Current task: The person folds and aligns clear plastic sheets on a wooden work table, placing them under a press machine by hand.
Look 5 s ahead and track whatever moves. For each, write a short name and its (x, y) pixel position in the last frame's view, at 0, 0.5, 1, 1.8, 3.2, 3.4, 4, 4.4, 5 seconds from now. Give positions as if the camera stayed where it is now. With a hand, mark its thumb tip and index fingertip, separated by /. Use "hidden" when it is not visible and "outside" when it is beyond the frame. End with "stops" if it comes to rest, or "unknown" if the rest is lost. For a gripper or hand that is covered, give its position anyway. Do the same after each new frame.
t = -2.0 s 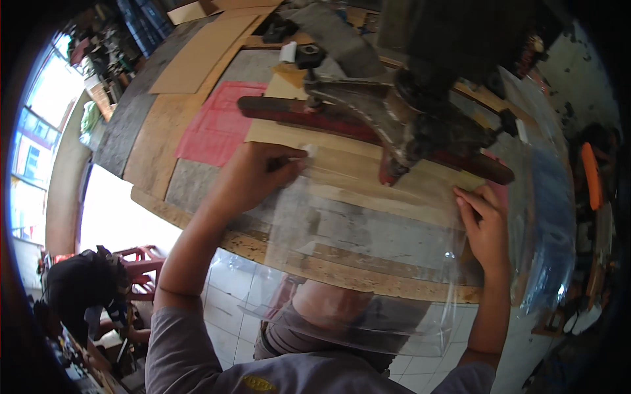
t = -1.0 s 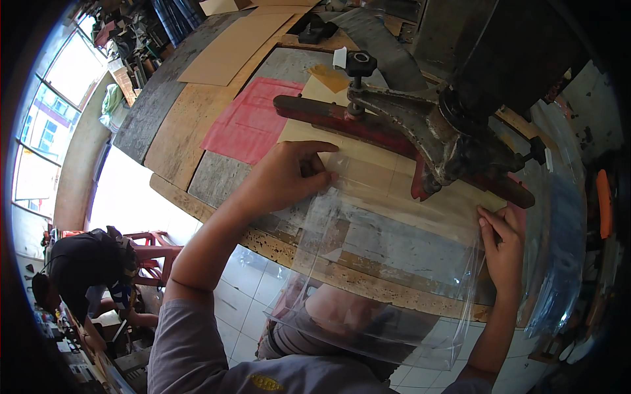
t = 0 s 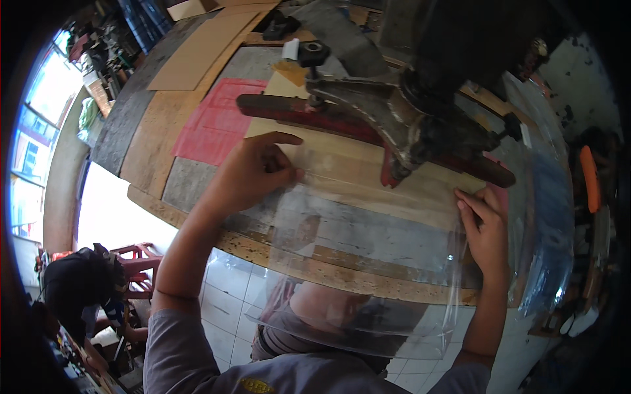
clear plastic sheet: (365, 254) (368, 257) (365, 298) (381, 341) (371, 351) (367, 350) (358, 354) (358, 362) (362, 366)
left hand: (299, 177)/(303, 150) (298, 173)/(300, 147) (276, 212)/(274, 203) (246, 291)/(269, 252) (202, 228)/(234, 205) (200, 220)/(227, 205) (200, 230)/(225, 215) (195, 237)/(221, 224) (194, 257)/(221, 237)
right hand: (462, 204)/(460, 190) (465, 206)/(466, 185) (490, 238)/(476, 231) (553, 282)/(536, 272) (545, 308)/(529, 298) (535, 311)/(519, 299) (509, 325)/(506, 309) (509, 332)/(502, 319) (530, 322)/(520, 300)

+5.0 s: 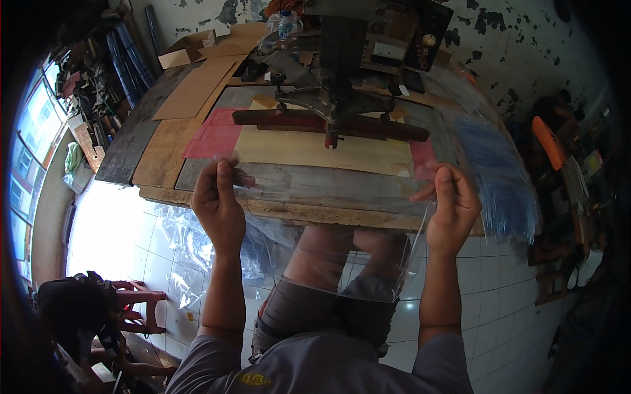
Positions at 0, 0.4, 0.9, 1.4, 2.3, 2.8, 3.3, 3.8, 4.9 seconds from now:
clear plastic sheet: (330, 230) (329, 225) (331, 222) (334, 202) stops
left hand: (221, 165)/(235, 162) (227, 162)/(240, 159) (265, 152)/(266, 161) (280, 141)/(276, 141) (276, 156)/(278, 149) (277, 152)/(278, 144) (278, 148)/(271, 144) (276, 147)/(273, 144) (274, 146)/(276, 142)
right hand: (443, 170)/(429, 166) (445, 164)/(428, 165) (401, 156)/(395, 163) (389, 149)/(391, 149) (396, 156)/(393, 153) (396, 156)/(391, 148) stops

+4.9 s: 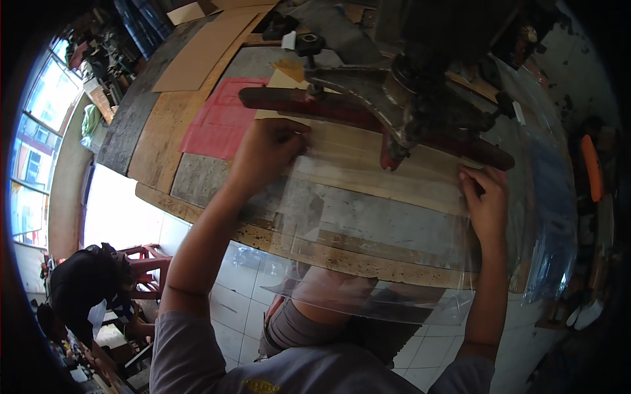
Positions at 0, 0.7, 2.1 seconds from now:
left hand: (302, 140)/(305, 131) (303, 136)/(302, 133) (281, 166)/(285, 151)
right hand: (466, 176)/(466, 166) (465, 174)/(464, 165) (471, 197)/(470, 183)

